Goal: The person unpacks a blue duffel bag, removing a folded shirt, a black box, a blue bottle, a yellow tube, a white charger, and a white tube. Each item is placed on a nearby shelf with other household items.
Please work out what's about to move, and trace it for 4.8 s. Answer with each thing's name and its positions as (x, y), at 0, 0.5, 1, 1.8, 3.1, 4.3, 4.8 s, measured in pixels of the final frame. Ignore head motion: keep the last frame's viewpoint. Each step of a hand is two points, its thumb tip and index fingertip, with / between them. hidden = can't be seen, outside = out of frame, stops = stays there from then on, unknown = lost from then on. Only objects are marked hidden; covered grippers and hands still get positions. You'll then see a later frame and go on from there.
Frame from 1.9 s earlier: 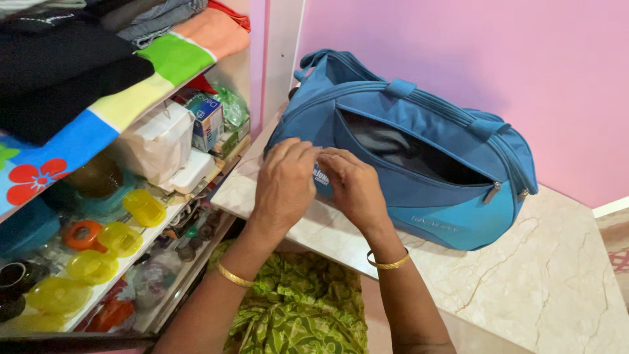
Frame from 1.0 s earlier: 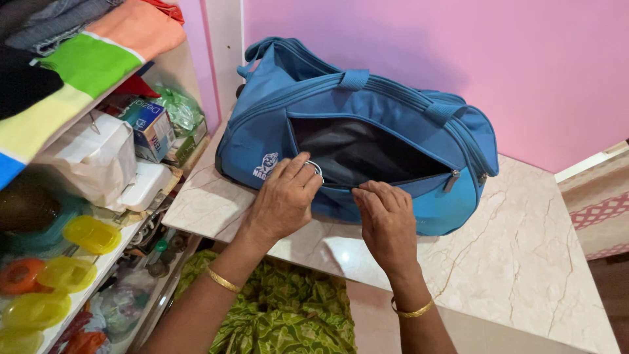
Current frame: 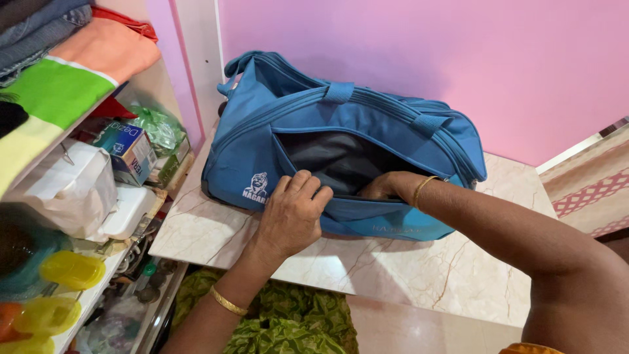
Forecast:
blue duffel bag: (341, 153) (341, 153) (343, 156) (222, 128) stops
yellow lotion bottle: hidden hidden (351, 185) (343, 161) (119, 200) outside outside
left hand: (312, 204)/(323, 198) (310, 203)/(324, 193) (310, 206)/(322, 194) (328, 162)/(317, 136) (116, 209)/(102, 188) outside outside
right hand: (362, 206)/(362, 208) (357, 192)/(358, 203) (361, 189)/(357, 180) (334, 153)/(322, 124) (139, 217)/(125, 184) outside outside

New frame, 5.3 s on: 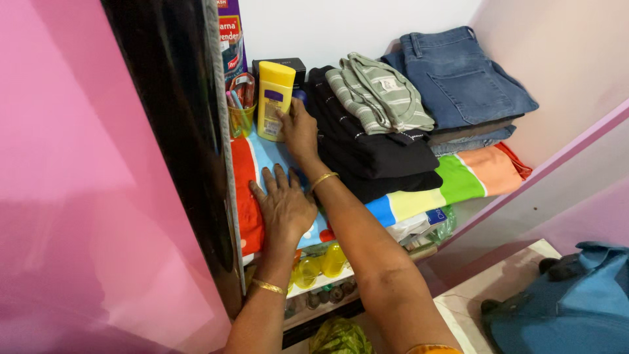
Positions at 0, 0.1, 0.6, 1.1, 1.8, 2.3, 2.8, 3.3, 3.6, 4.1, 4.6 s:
yellow lotion bottle: (274, 101) (273, 100) (274, 96) (274, 95) (276, 93) (280, 119) (289, 120) (295, 111) (271, 95) stops
left hand: (309, 194)/(288, 169) (307, 197)/(287, 169) (307, 194)/(288, 169) (303, 196)/(287, 174) (303, 197)/(287, 169) (301, 190)/(288, 176) (297, 180)/(255, 144) (299, 172)/(261, 141) (293, 179)/(263, 149) stops
right hand: (278, 112)/(287, 100) (279, 115)/(287, 103) (277, 125)/(284, 122) (259, 132)/(265, 120) (263, 134)/(271, 122) (262, 135)/(268, 125) (263, 131)/(292, 115) (263, 129)/(295, 104) (250, 109)/(287, 99) (255, 125)/(296, 83) (264, 122)/(287, 81)

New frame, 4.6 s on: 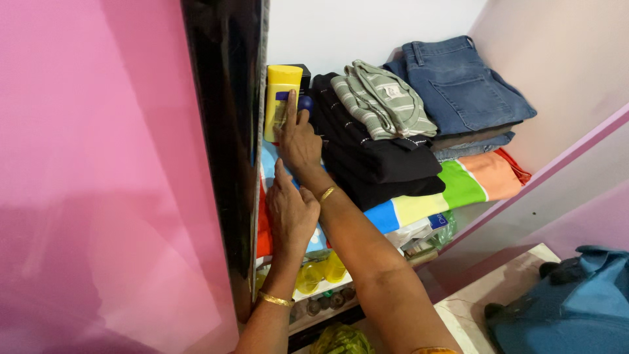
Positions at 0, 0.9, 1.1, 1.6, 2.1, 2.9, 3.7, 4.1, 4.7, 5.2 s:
yellow lotion bottle: (281, 102) (285, 104) (286, 104) (283, 98) (283, 99) (291, 117) (285, 105) (283, 103) (281, 105) (287, 107)
right hand: (273, 131)/(297, 92) (272, 132)/(301, 113) (273, 131)/(297, 121) (266, 142)/(269, 126) (263, 143)/(275, 132) (277, 128)/(297, 136) (286, 87)/(301, 78) (295, 90)/(303, 62) (284, 102)/(310, 63) (289, 116)/(322, 74)

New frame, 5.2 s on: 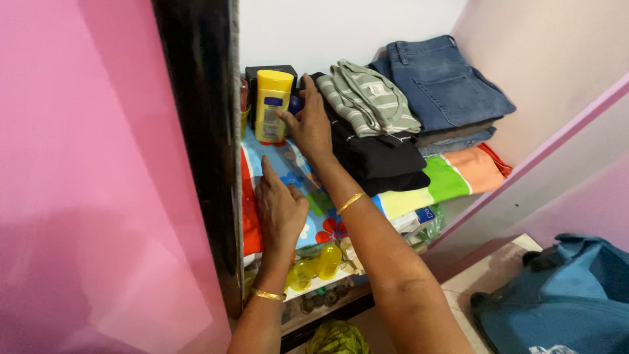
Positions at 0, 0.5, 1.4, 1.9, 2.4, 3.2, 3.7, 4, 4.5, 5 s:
blue duffel bag: (560, 302) (560, 302) (560, 302) outside outside outside outside outside outside outside
white charger with cable: hidden hidden hidden hidden outside outside (562, 352) (569, 349) (567, 351) outside
left hand: (292, 187)/(262, 157) (303, 203)/(288, 183) outside/(560, 342) outside outside outside outside outside outside outside
right hand: (276, 115)/(307, 74) (325, 189)/(343, 155) outside/(584, 345) outside outside outside outside/(533, 331) outside/(549, 324) outside/(558, 322) outside/(542, 353)

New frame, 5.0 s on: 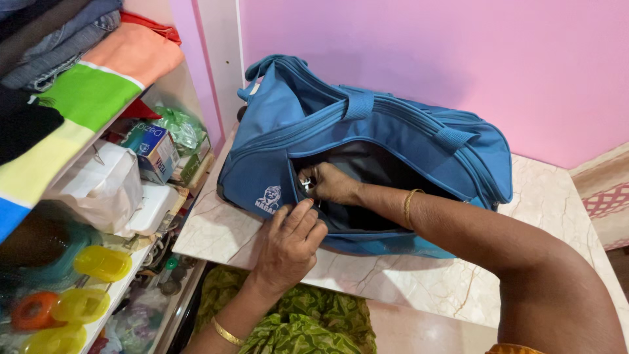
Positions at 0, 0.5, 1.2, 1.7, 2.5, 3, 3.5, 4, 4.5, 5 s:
blue duffel bag: (362, 164) (363, 173) (356, 180) stops
white charger with cable: (308, 185) (334, 191) (377, 182) (300, 206) (109, 262) outside outside outside outside outside
left hand: (311, 233)/(320, 227) (312, 230)/(321, 210) (333, 175)/(323, 133) (290, 191)/(298, 170) (142, 228)/(148, 196) outside outside outside outside outside
right hand: (308, 198)/(300, 190) (342, 192)/(343, 182) (393, 177)/(410, 167) (325, 193)/(329, 174) (159, 236)/(170, 191) (1, 229)/outside outside outside outside outside

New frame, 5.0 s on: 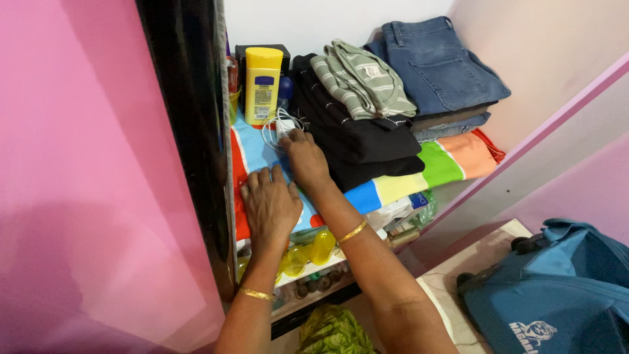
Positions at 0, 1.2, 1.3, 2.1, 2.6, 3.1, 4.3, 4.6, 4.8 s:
blue duffel bag: (555, 295) (555, 295) (555, 295) (555, 295) outside outside outside outside outside
white charger with cable: (283, 129) (300, 145) (300, 145) hidden hidden hidden hidden hidden hidden
left hand: (293, 185)/(274, 166) (376, 248)/(379, 242) (401, 260)/(404, 255) outside outside outside outside outside outside
right hand: (292, 155)/(283, 142) (383, 248)/(385, 234) (409, 263)/(411, 249) outside outside outside outside outside outside

